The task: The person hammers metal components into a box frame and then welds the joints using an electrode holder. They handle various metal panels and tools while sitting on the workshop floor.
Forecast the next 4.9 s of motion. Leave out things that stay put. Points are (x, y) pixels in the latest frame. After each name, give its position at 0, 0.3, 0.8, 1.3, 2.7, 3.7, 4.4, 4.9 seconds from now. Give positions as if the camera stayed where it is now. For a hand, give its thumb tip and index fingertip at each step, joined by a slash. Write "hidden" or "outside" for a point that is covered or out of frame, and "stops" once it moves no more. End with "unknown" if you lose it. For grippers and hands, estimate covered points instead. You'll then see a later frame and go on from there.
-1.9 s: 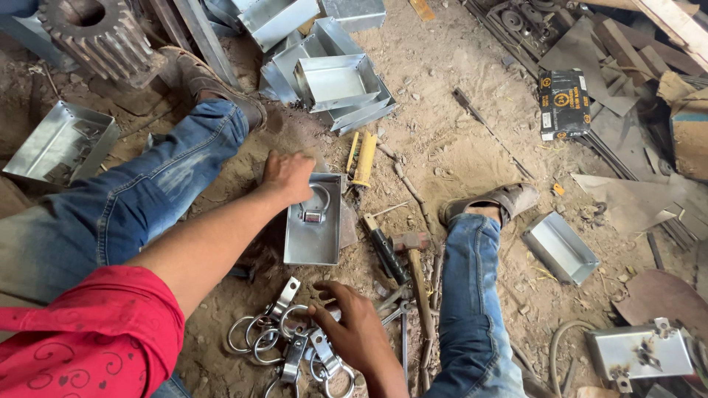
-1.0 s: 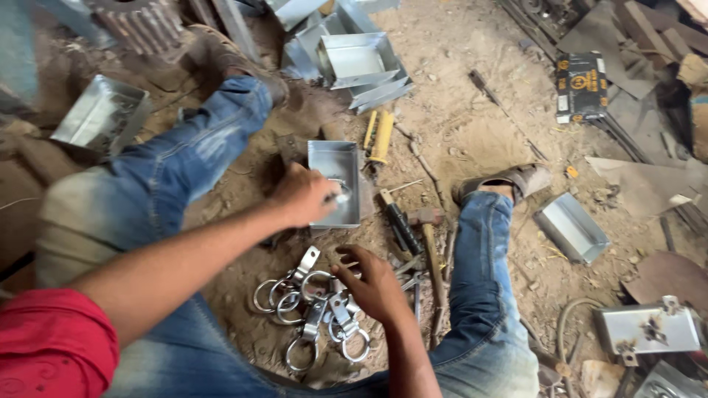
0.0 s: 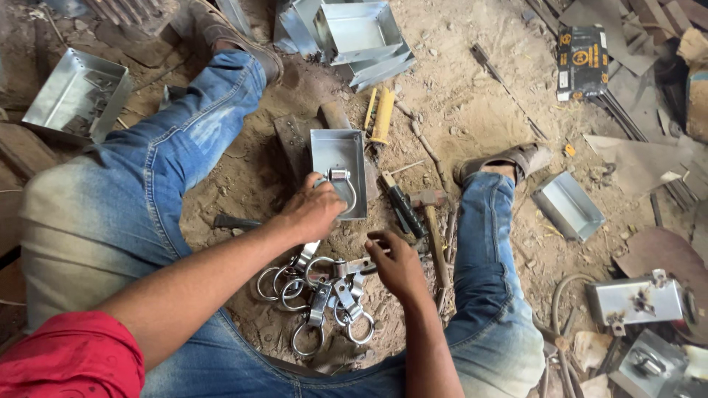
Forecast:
sheet-metal box with ring fitting: (338, 174) (341, 175) (340, 180) (341, 179) (342, 183) (343, 180) (349, 185) (351, 183)
steel open-ended wrench: (409, 279) (406, 279) (401, 279) (400, 278) (369, 262) hidden hidden hidden
left hand: (331, 218)/(336, 216) (345, 215)/(342, 206) (339, 167)/(337, 158) (333, 165)/(333, 151) (345, 171)/(338, 163) (353, 171)/(339, 163) (351, 175)/(336, 168) (353, 176)/(337, 175)
right hand: (370, 242)/(372, 236) (381, 242)/(385, 237) (431, 256)/(424, 253) (411, 276)/(409, 270) (372, 233)/(370, 227) (312, 223)/(308, 234) (298, 264)/(306, 279) (336, 224)/(330, 241)

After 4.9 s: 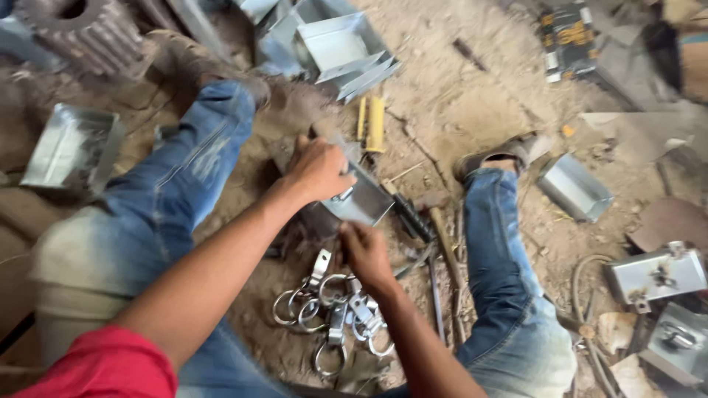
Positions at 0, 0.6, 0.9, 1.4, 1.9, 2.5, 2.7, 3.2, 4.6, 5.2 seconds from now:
sheet-metal box with ring fitting: (351, 190) (340, 187) (341, 186) (350, 191) (345, 191) (350, 196) (346, 194) (345, 192) (335, 193) (355, 178)
steel open-ended wrench: hidden (444, 254) (438, 287) (431, 308) stops
left hand: (352, 183)/(336, 184) (369, 193)/(359, 191) (370, 232)/(342, 223) (352, 195)/(336, 192) (374, 248)/(344, 229) (323, 171)/(322, 160) (325, 188)/(327, 164) (316, 221)/(313, 184) (285, 211)/(296, 209) (325, 176)/(331, 172)
right hand: (342, 233)/(338, 251) (459, 258)/(448, 264) (444, 278)/(442, 285) (439, 266)/(445, 252) (435, 262)/(439, 247) (432, 262)/(435, 247) (432, 262)/(434, 247) stops

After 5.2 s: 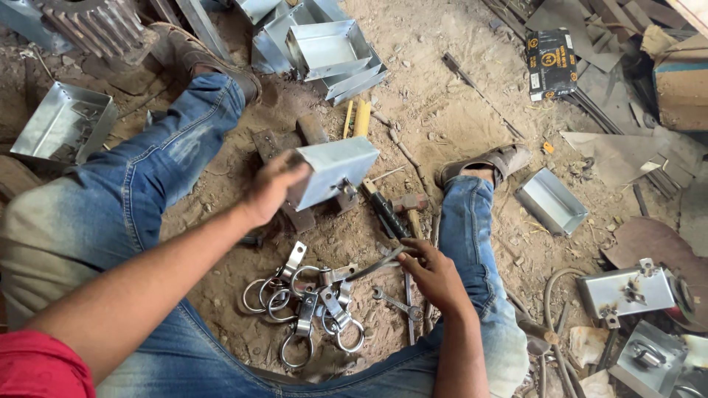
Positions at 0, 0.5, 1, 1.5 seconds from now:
sheet-metal box with ring fitting: (333, 172) (312, 167) (313, 174) (315, 165)
left hand: (303, 168)/(311, 166) (273, 156)/(275, 166) (276, 175)/(273, 187) (274, 163)/(272, 177)

